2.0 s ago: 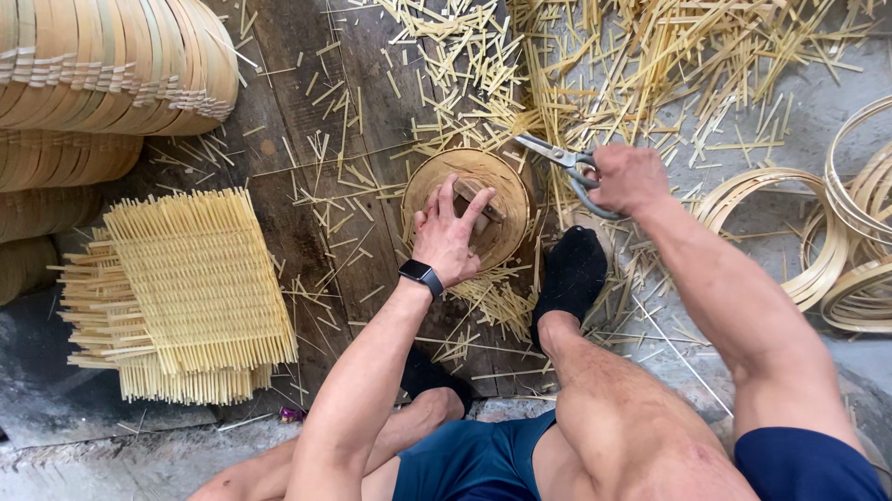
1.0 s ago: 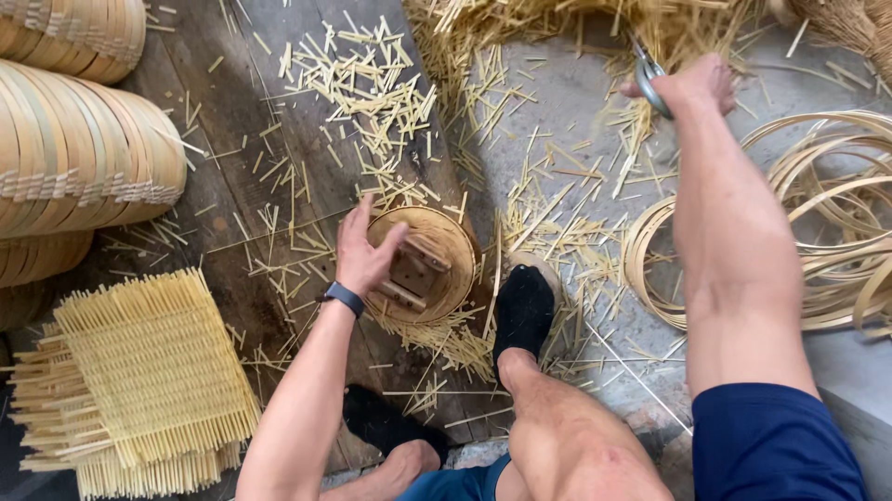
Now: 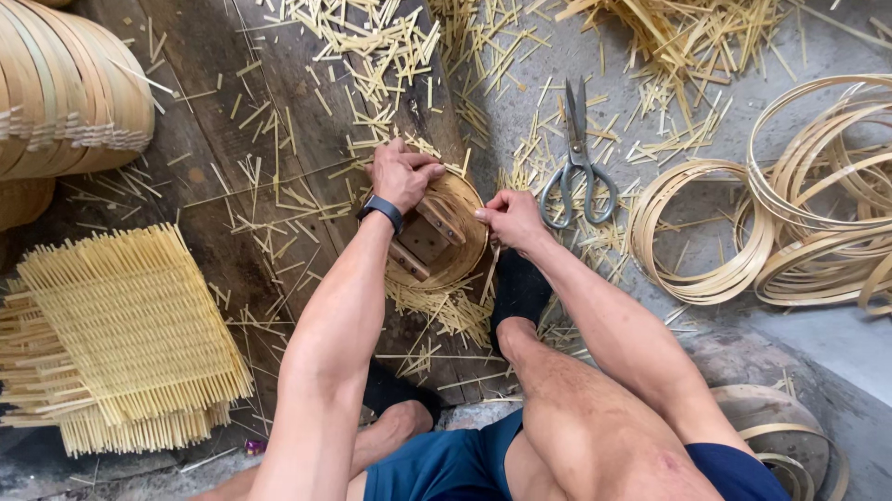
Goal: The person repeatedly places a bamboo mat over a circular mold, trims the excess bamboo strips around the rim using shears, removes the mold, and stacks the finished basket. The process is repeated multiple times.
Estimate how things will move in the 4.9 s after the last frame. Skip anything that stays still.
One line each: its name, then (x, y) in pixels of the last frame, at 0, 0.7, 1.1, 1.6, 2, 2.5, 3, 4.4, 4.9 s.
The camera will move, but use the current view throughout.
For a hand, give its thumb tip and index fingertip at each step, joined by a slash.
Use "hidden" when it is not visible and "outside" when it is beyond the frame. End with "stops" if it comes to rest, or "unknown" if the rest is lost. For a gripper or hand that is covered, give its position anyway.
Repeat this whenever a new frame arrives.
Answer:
round wooden mold: (429, 232) (427, 224) (427, 206) (431, 207) (428, 222) (437, 211) (510, 207) (394, 211) (394, 211)
shallow round woven basket: (429, 232) (427, 224) (428, 205) (432, 206) (417, 208) (428, 193) (407, 248) hidden hidden
square woven bamboo mat: (137, 324) (137, 324) (137, 324) (137, 324) (137, 324) (137, 324) (137, 324) (141, 313) (63, 349)
left hand: (444, 170)/(436, 160) (375, 213)/(362, 207) (392, 249)/(398, 244) (400, 248)/(405, 240) (384, 252)/(378, 221) (387, 200)/(397, 187) (355, 264)/(360, 275) (235, 307)/(160, 309) (128, 357)/(96, 337)
right hand: (479, 212)/(488, 215) (482, 218)/(489, 218) (479, 237)/(475, 237) (479, 236)/(479, 238) (429, 266)/(477, 189) (435, 260)/(480, 194) (528, 236)/(559, 174) (491, 193)/(487, 195) (500, 189)/(494, 192)

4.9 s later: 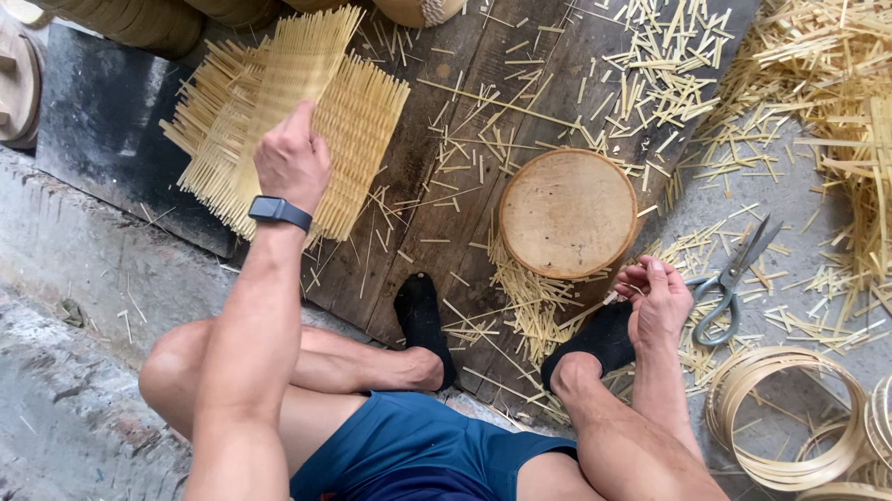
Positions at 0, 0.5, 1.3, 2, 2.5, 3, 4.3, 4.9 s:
square woven bamboo mat: (295, 97) (336, 133) (582, 211) (597, 218) (593, 227) stops
thin bamboo hoop: outside outside outside outside outside outside outside (638, 323)
thin bamboo hoop: hidden hidden hidden hidden outside outside (804, 350) (804, 350)
left hand: (315, 143)/(313, 111) (385, 202)/(332, 145) (512, 280)/(557, 268) (506, 199)/(504, 182) (461, 167)/(439, 135) (478, 147)/(453, 107) (660, 188)/(641, 277) (580, 137)/(546, 175)
right hand: (656, 264)/(645, 262) (643, 275)/(635, 273) (658, 244)/(635, 237) (638, 269)/(655, 260) (871, 450)/(882, 451) outside (652, 291)/(667, 292) (809, 250)/(780, 312)

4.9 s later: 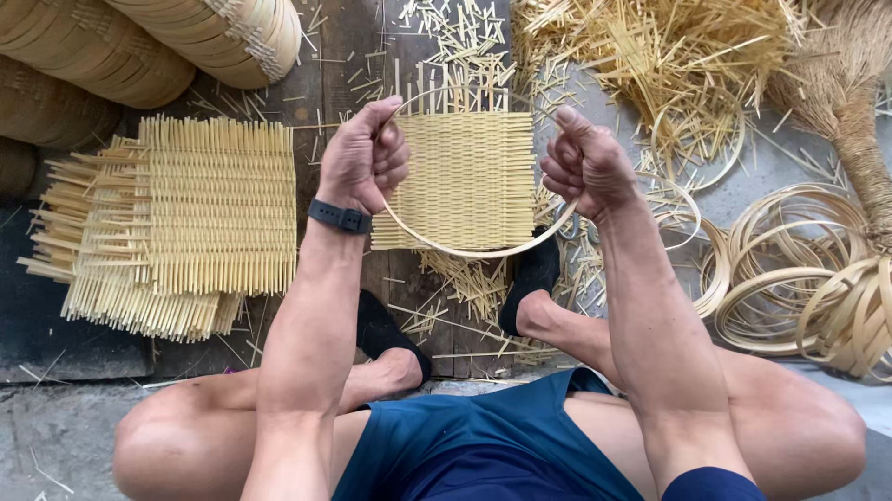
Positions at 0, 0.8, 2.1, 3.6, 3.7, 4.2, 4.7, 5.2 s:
square woven bamboo mat: (453, 181) (453, 181) (453, 181) (444, 155) (441, 155) (455, 162) (453, 180) (455, 180)
thin bamboo hoop: (477, 174) (449, 167) (442, 185) (444, 167) (442, 171) (452, 183) stops
left hand: (389, 99)/(379, 138) (369, 146)/(373, 149) (386, 193)/(379, 188) (430, 130)/(426, 123) (430, 130)/(426, 121) (434, 135)/(437, 132) (444, 120)/(444, 124) (448, 122)/(442, 134)
right hand: (570, 107)/(582, 158) (520, 159)/(525, 152) (504, 176)/(506, 167) (431, 217)/(416, 186) (422, 214)/(412, 184) (423, 226)/(413, 189) (464, 124)/(465, 122) (474, 127)/(473, 124)

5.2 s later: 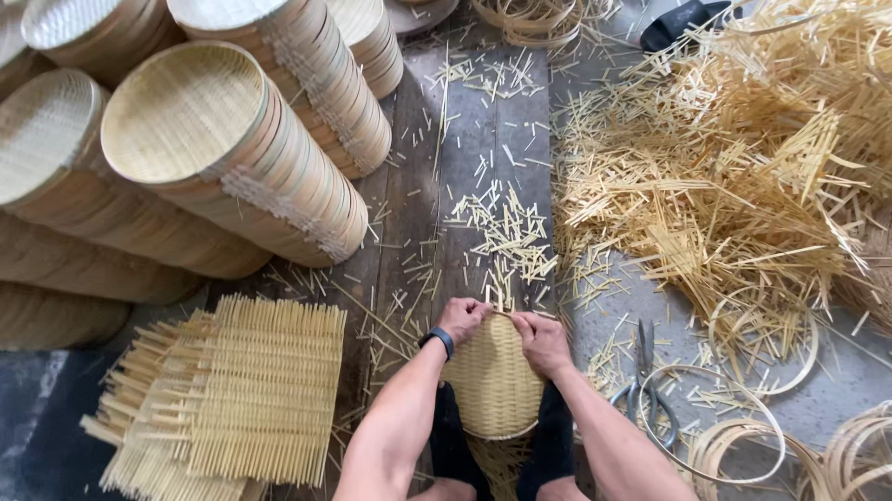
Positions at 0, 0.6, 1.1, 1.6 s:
left hand: (489, 308)/(482, 315) (489, 303)/(481, 313) (479, 292)/(463, 281) (453, 327)/(451, 333)
right hand: (514, 319)/(513, 315) (518, 311)/(525, 328) (478, 293)/(478, 288) (460, 310)/(480, 306)

